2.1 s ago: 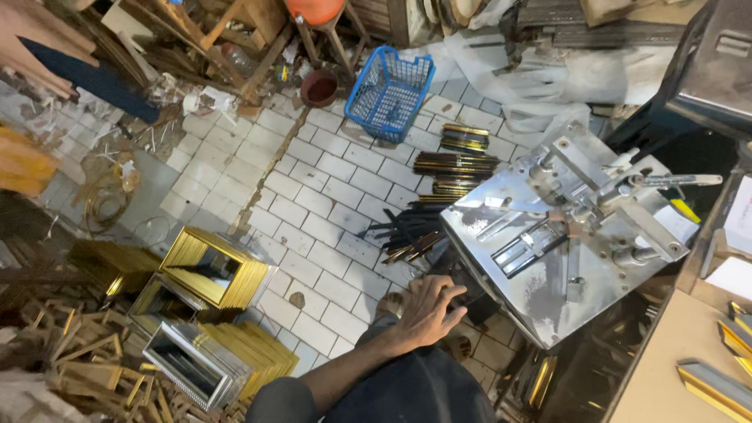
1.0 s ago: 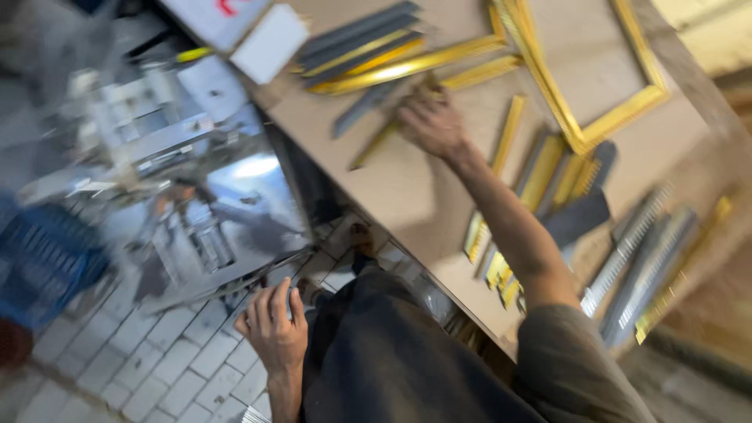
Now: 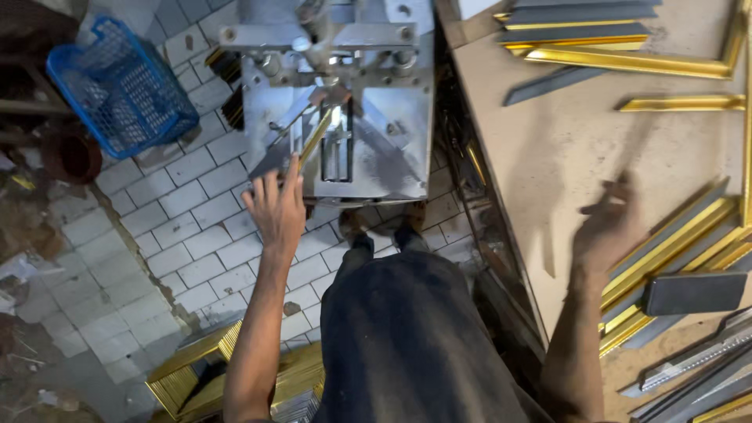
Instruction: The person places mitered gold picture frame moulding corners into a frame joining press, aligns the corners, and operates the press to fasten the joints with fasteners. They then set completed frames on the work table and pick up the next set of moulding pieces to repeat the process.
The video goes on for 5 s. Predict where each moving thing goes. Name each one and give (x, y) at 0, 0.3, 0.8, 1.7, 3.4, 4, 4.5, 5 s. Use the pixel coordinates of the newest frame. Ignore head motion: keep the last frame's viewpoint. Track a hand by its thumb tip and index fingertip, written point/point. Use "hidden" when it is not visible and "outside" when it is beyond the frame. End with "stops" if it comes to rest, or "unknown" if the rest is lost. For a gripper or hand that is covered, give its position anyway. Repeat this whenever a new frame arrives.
short gold moulding strip: (315, 139) (317, 120) (320, 122) (323, 120) (261, 251) (231, 281) (263, 250) (264, 250)
long gold moulding strip: (629, 165) (409, 186) (395, 155) (403, 162) (343, 229) (262, 189) (284, 153) (282, 153)
L-shaped gold half frame: (640, 63) (640, 63) (640, 63) (640, 63) hidden (464, 231) (375, 223) (379, 224)
left hand: (303, 184)/(296, 162) (306, 150)/(299, 137) (317, 145)/(312, 125) (315, 138)/(313, 120) (341, 230)/(332, 206) (271, 200)/(265, 171) (315, 149)/(315, 127) (326, 134)/(320, 114)
right hand: (618, 193)/(605, 188) (398, 185)/(388, 164) (374, 138)/(374, 121) (374, 139)/(375, 123) unknown

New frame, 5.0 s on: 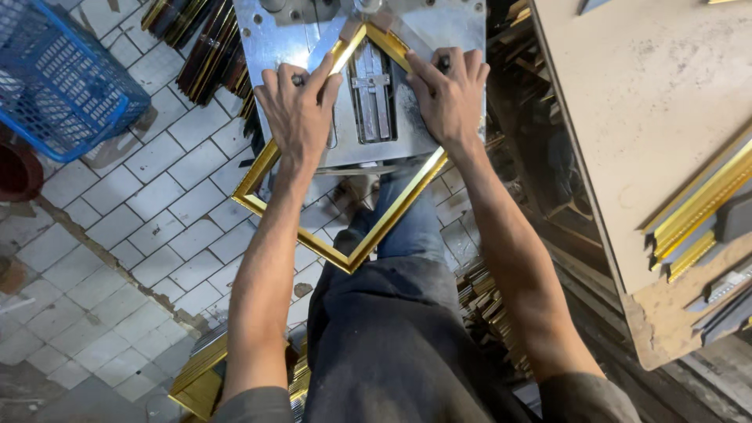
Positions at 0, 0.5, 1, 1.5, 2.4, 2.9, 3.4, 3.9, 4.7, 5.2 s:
short gold moulding strip: (294, 233) (292, 228) (289, 224) (266, 212) (422, 102) (415, 66) (414, 67) (415, 68) hidden hidden
long gold moulding strip: (297, 110) (301, 111) (299, 103) (315, 98) (406, 222) (413, 198) (412, 199) (410, 199) hidden hidden
L-shaped gold half frame: (423, 179) (419, 175) (414, 180) (396, 213) (287, 166) (273, 154) (275, 153) (274, 151) (587, 100) outside
left hand: (339, 81)/(330, 55) (343, 87)/(336, 68) (326, 131)/(303, 105) (308, 260)/(316, 255) (383, 54)/(366, 59) (345, 83)/(334, 64) (345, 84)/(335, 64) (342, 81)/(334, 62) (388, 135)/(352, 114) outside
right hand: (408, 79)/(410, 57) (411, 81)/(411, 57) (416, 69)/(417, 46) (390, 90)/(362, 59) (427, 162)/(441, 137) (414, 83)/(414, 58) (413, 81)/(417, 61) (414, 83)/(414, 61) (543, 173)/(543, 161) outside

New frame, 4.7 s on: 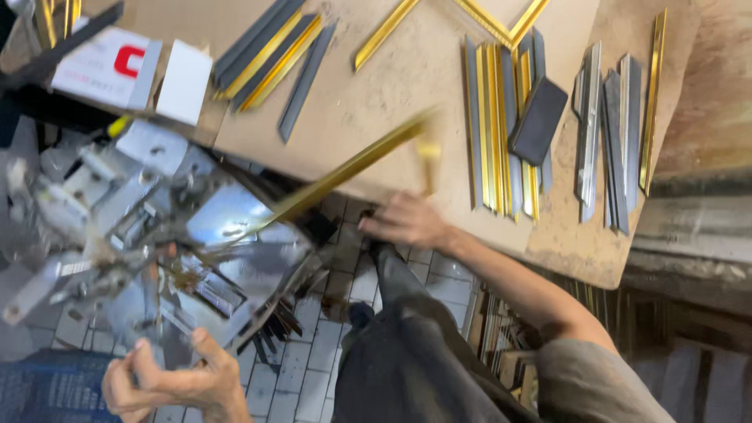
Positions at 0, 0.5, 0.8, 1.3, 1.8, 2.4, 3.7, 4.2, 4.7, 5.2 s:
L-shaped gold half frame: (341, 174) (469, 11) outside stops
black smartphone: (538, 121) (538, 121) (535, 126) (603, 117) (623, 111) (649, 57) (633, 53) stops
short gold moulding strip: hidden hidden hidden hidden hidden hidden (369, 113) (187, 300) (187, 270) (186, 270)
long gold moulding strip: hidden hidden hidden hidden hidden hidden (536, 116) (313, 238) (238, 251) (246, 251)
bunch of short gold and grey strips: (268, 55) (268, 55) (286, 70) (319, 101) (316, 105) (326, 91) (344, 108) stops
left hand: (202, 330)/(168, 339) (299, 113)/(262, 71) (284, 113)/(240, 84) (316, 138)/(281, 115) (317, 139)/(282, 114) (329, 129)/(292, 107) (347, 149)/(334, 131) (216, 329)/(190, 320) (197, 290)/(177, 282) (195, 286)/(175, 281)
right hand: (377, 225)/(362, 222) (486, 26)/(494, 3) (494, 155)/(551, 131) (556, 162)/(633, 116) (587, 139)/(637, 126) (640, 77)/(686, 61) (539, 117)/(547, 117) (330, 239)/(310, 231) (243, 246)/(229, 236) (237, 241)/(220, 231)

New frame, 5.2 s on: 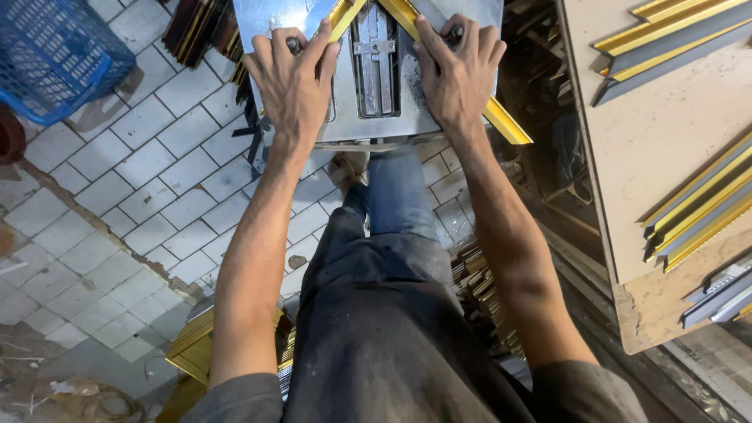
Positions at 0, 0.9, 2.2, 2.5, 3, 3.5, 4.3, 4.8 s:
short gold moulding strip: (337, 24) (344, 15) outside stops
long gold moulding strip: (456, 71) (458, 66) (743, 89) stops
short gold moulding strip: hidden hidden (635, 33) (667, 33) (329, 51) (341, 32) (344, 30) (335, 48)
long gold moulding strip: hidden hidden (670, 150) (693, 141) (477, 109) (458, 72) (461, 79) (439, 73)
left hand: (338, 50)/(329, 25) (339, 47)/(333, 19) (607, 86)/(617, 53) (593, 71)/(593, 50) (313, 87)/(305, 72) (347, 57)/(340, 28) (342, 57)/(333, 30) (328, 67)/(316, 58)
right hand: (421, 47)/(421, 18) (417, 43)/(421, 12) (686, 167)/(682, 174) (690, 152)/(690, 161) (464, 127)/(462, 101) (420, 53)/(421, 24) (424, 51)/(421, 25) (433, 92)/(458, 32)

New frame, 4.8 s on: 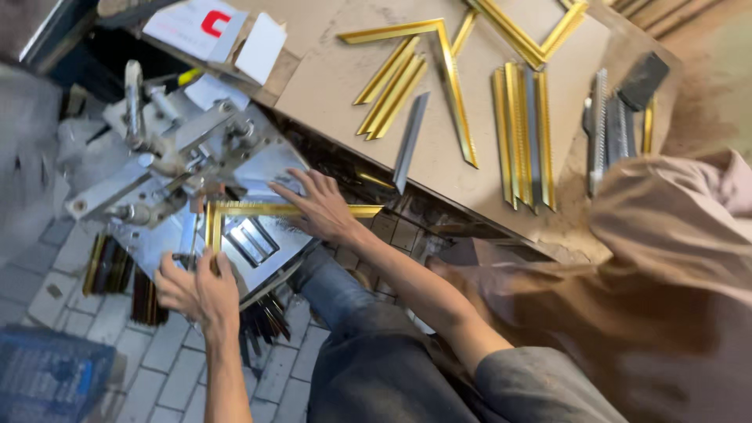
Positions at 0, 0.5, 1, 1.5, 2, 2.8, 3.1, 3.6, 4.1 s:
short gold moulding strip: (390, 32) (390, 32) outside (278, 137) (265, 216) (248, 200) stops
long gold moulding strip: (457, 94) (457, 94) (473, 68) (311, 240) (325, 300) (308, 282) (314, 288) stops
short gold moulding strip: (213, 244) hidden hidden hidden outside (238, 374) (246, 377) stops
long gold moulding strip: (294, 210) (285, 267) (301, 261) (300, 314) (205, 331) (206, 282) (204, 278) (207, 280) (207, 274)
left hand: (223, 257)/(211, 257) (264, 285)/(263, 268) (277, 269)/(273, 249) (263, 314)/(258, 311) (218, 334)/(194, 324) (230, 245)/(211, 234) (223, 241)/(207, 231) (230, 249)/(218, 238) (232, 260)/(211, 250)
right hand: (296, 223)/(277, 186) (351, 185)/(352, 163) (460, 103)/(448, 122) (299, 233)/(302, 223) (311, 232)/(291, 213) (272, 213)/(260, 197) (266, 207)/(260, 194) (273, 211)/(272, 202) (269, 200)/(271, 189)

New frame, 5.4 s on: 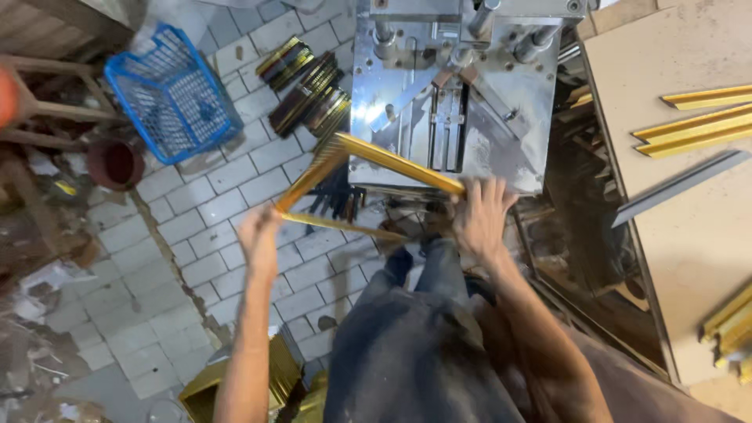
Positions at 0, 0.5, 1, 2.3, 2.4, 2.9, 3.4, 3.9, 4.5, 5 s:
short gold moulding strip: hidden (322, 265) (359, 253) (353, 246) (350, 243) (340, 257) hidden hidden hidden hidden
long gold moulding strip: (347, 226) (357, 175) (386, 148) (378, 152) (378, 146) (386, 161) hidden hidden hidden hidden
short gold moulding strip: (308, 176) (471, 176) (491, 132) (482, 135) (483, 128) (493, 170) outside outside hidden hidden
long gold moulding strip: (411, 168) (433, 275) (470, 244) (459, 248) (455, 240) (424, 251) outside outside hidden hidden
short gold strip with grey back: (679, 187) (679, 187) (679, 187) (679, 187) (679, 187) (679, 187) (679, 200) (636, 180) (436, 158) (422, 112)
long gold moulding strip: hidden hidden hidden hidden hidden hidden hidden outside (705, 208) (520, 184)
left hand: (275, 208)/(277, 206) (448, 124)/(443, 115) (407, 149)/(406, 131) (419, 132)/(417, 117) (416, 130)/(412, 113) (340, 195)/(310, 198) (616, 240)/(628, 205) (573, 192)/(581, 179) (403, 192)/(408, 168) (415, 135)/(415, 115)
right hand: (459, 200)/(464, 182) (449, 274)/(457, 283) (492, 147)/(495, 128) (479, 144)/(481, 119) (483, 138)/(481, 113) (443, 259)/(433, 241) outside outside (684, 209)/(692, 194) (498, 178)/(500, 159)

